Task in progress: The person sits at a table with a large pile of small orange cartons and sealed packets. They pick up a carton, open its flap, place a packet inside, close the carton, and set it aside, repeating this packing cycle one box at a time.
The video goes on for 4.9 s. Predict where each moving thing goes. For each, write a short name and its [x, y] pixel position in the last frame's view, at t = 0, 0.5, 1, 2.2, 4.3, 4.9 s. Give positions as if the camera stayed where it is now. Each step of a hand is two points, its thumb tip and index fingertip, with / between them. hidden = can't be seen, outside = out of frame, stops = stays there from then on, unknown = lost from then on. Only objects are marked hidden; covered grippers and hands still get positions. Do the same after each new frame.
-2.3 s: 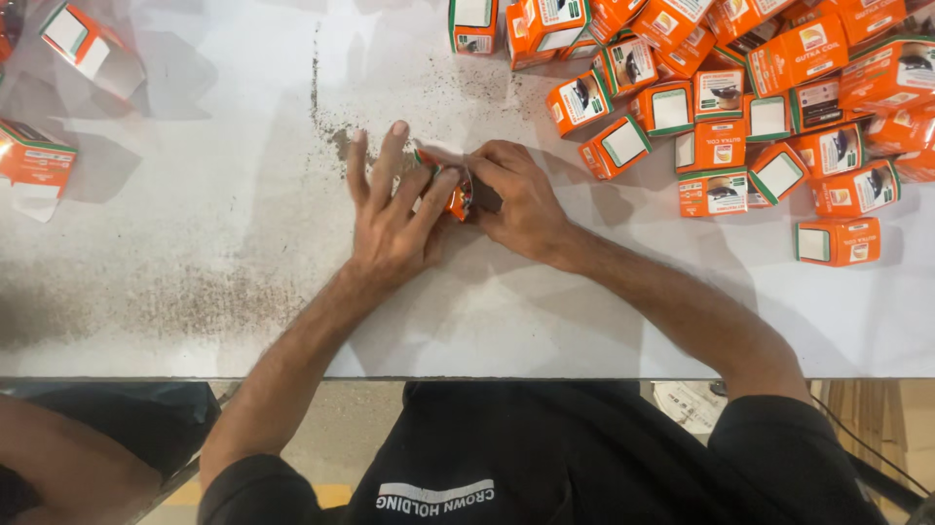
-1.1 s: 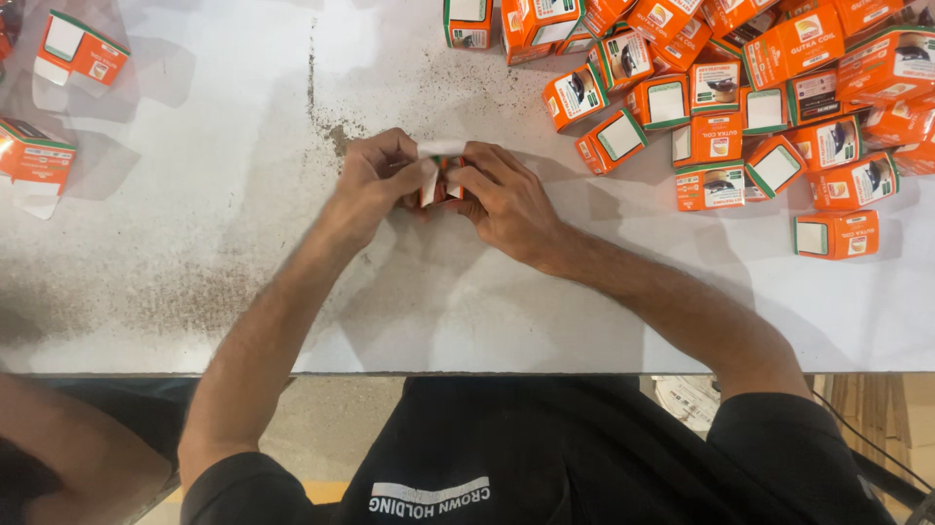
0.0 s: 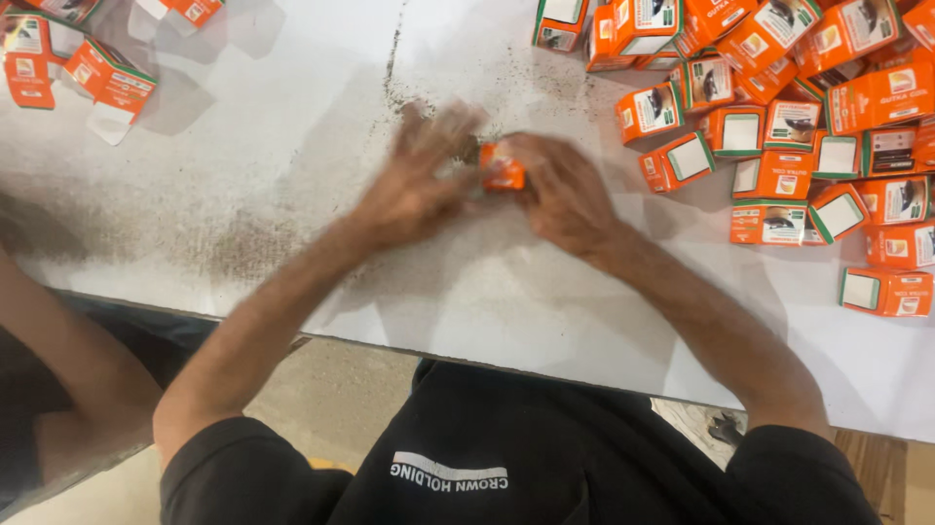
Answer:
small orange carton: [187, 9] [492, 133] [539, 156] [498, 146] hidden hidden
small orange carton: hidden hidden hidden hidden [518, 124] [525, 148]
orange and green packet: hidden hidden outside [505, 140] hidden hidden
left hand: [463, 195]/[476, 159] [469, 83]/[480, 65] outside [512, 154]/[520, 129] unknown
right hand: [519, 183]/[512, 143] [479, 138]/[521, 44] [539, 179]/[555, 115] [521, 179]/[526, 131] [507, 154]/[526, 94] [528, 175]/[538, 118]

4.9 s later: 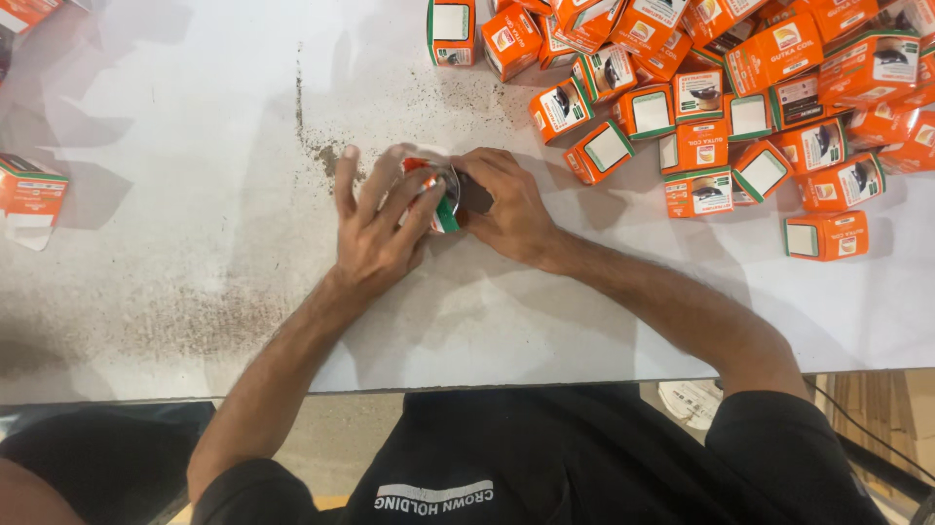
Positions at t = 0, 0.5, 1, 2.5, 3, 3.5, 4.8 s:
small orange carton: [446, 194] [430, 180] [436, 184] hidden hidden hidden hidden
orange carton with black label: [451, 32] [451, 32] [451, 32] [451, 32] [451, 32] [437, 69] [443, 151]
orange and green packet: hidden hidden hidden hidden hidden outside [420, 223]
left hand: [431, 210]/[430, 194] [433, 176]/[415, 156] [430, 177]/[433, 167] unknown
right hand: [457, 218]/[450, 163] [448, 215]/[453, 159] [451, 209]/[448, 180] [434, 105]/[470, 4] [422, 104]/[426, 21] outside [446, 225]/[410, 182]

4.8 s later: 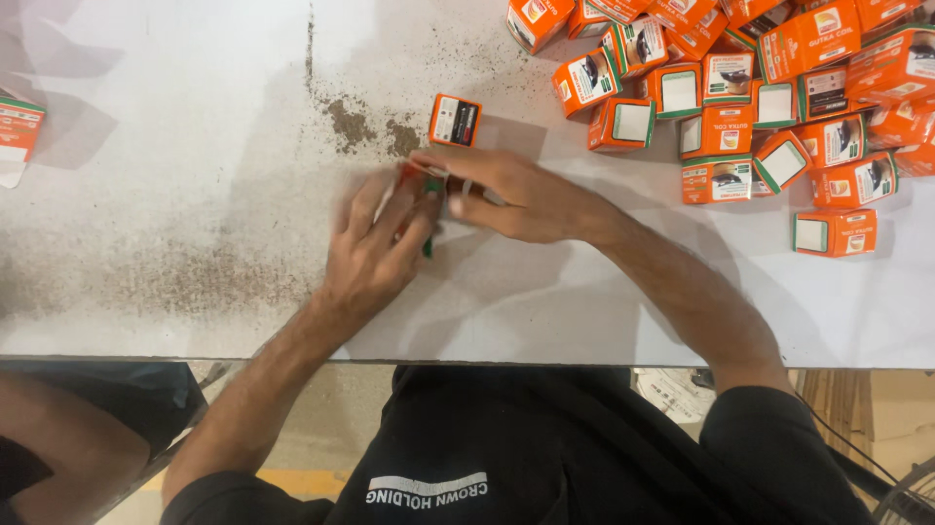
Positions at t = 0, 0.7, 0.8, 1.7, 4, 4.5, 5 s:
small orange carton: [443, 190] [419, 192] [419, 193] [432, 201] hidden hidden hidden
small orange carton: hidden hidden hidden hidden outside outside [477, 95]
left hand: [428, 220]/[425, 199] [420, 185]/[416, 169] [419, 183]/[418, 171] [427, 225]/[423, 202] unknown
right hand: [456, 205]/[419, 153] [439, 231]/[449, 140] [439, 227]/[444, 160] [442, 231]/[455, 205] outside [362, 4]/outside [459, 129]/[493, 51]

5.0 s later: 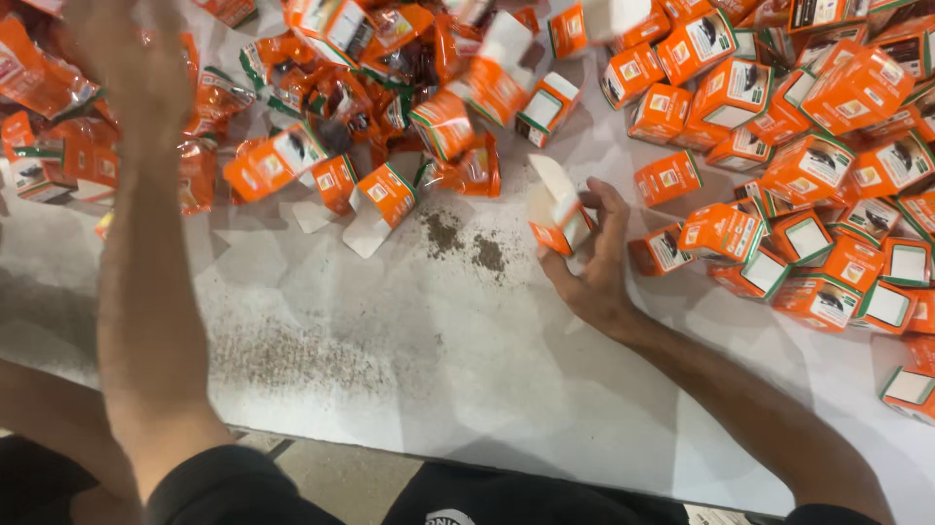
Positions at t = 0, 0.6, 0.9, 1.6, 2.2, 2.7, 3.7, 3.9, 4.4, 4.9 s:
small orange carton: [561, 222] [574, 325] [583, 322] [571, 320] [566, 318] [567, 317] [577, 322] [580, 325] hidden hidden
small orange carton: [384, 198] [384, 198] [384, 198] [384, 198] [384, 198] [384, 198] [384, 198] [384, 198] [472, 275] [548, 297]
orange and green packet: [467, 166] [467, 166] [477, 161] [565, 315] [557, 311] [557, 315] hidden hidden hidden hidden
right hand: [541, 247]/[579, 189] [560, 347]/[577, 295] [574, 350]/[593, 301] [577, 350]/[593, 306] [571, 350]/[604, 295] [582, 345]/[568, 309] [576, 343]/[608, 318] [578, 347]/[605, 312] [569, 352]/[625, 271] [562, 346]/[582, 280]

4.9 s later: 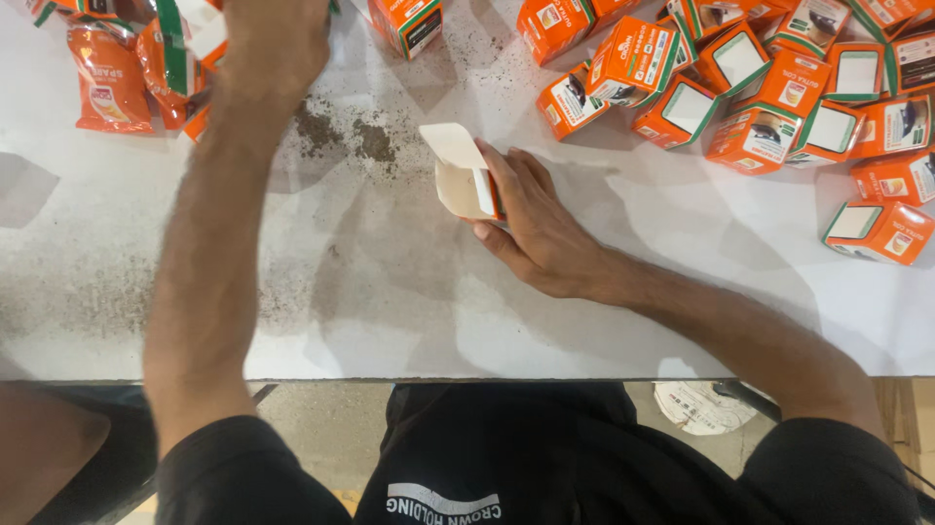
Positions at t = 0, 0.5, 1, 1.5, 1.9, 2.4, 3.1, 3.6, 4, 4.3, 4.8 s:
small orange carton: [470, 187] [501, 216] [470, 209] [466, 214] [474, 224] [471, 215] hidden hidden hidden hidden hidden
small orange carton: [406, 23] [406, 23] [406, 23] [406, 23] [406, 23] [406, 23] [455, 202] [486, 210] [464, 204] [457, 203] [468, 208]
orange and green packet: hidden [279, 94] [279, 94] [279, 94] [279, 94] [279, 94] [294, 78] [466, 207] [463, 202] hidden hidden
left hand: [330, 39]/[324, 4] [462, 259]/[473, 247] [467, 210]/[439, 162] [452, 210]/[453, 202] [467, 251]/[467, 217] [450, 211]/[440, 182] [308, 110]/[304, 59] [466, 226]/[460, 217] [450, 193]/[425, 161] [452, 192]/[452, 174] [453, 221]/[463, 193]
right hand: [478, 230]/[487, 148] [488, 254]/[498, 194] [484, 246]/[501, 172] [478, 244]/[476, 207] [489, 240]/[500, 205] [494, 225]/[499, 193] [464, 236]/[467, 164] [478, 236]/[483, 176] [476, 241]/[486, 172] [469, 238]/[468, 185] [477, 237]/[491, 203]

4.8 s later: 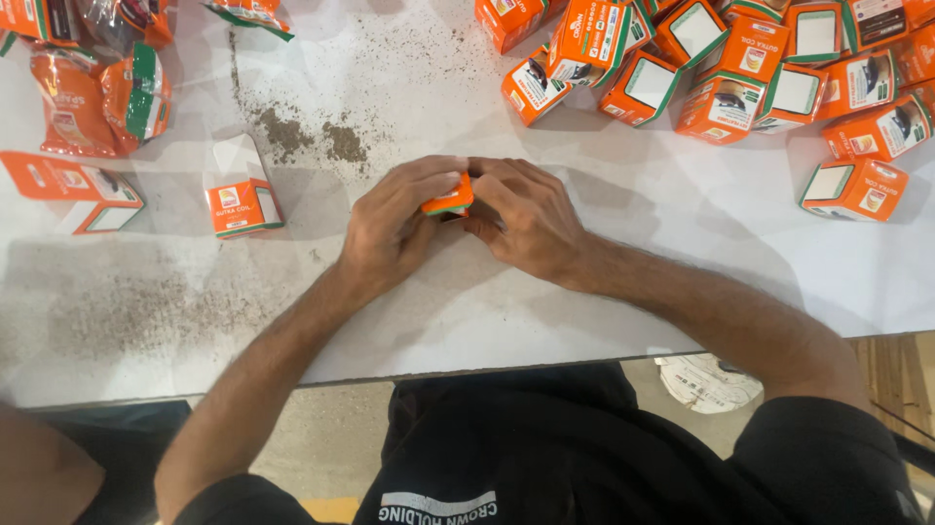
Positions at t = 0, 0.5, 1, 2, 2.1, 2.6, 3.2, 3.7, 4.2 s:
small orange carton: [243, 204] [243, 204] [312, 216] [452, 189] [443, 189] [426, 192] [443, 198] [447, 192] hidden
small orange carton: [80, 191] [80, 191] [80, 191] [80, 191] [80, 191] [80, 191] [80, 191] [80, 191] [141, 176]
orange and green packet: [250, 13] [250, 13] [250, 13] [441, 192] [441, 192] hidden hidden hidden hidden
left hand: [439, 209]/[446, 180] [452, 241]/[441, 216] [357, 220]/[300, 173] [437, 207]/[440, 192] [441, 206]/[436, 193] [425, 189]/[429, 170] [448, 229]/[441, 191] [449, 232]/[441, 212] [235, 180]/[153, 144]
right hand: [465, 224]/[474, 188] [468, 223]/[483, 175] [430, 242]/[440, 127] [462, 221]/[453, 159] [457, 227]/[453, 161] [452, 222]/[443, 179] [469, 216]/[465, 165] [456, 221]/[456, 160] [401, 228]/[391, 139]

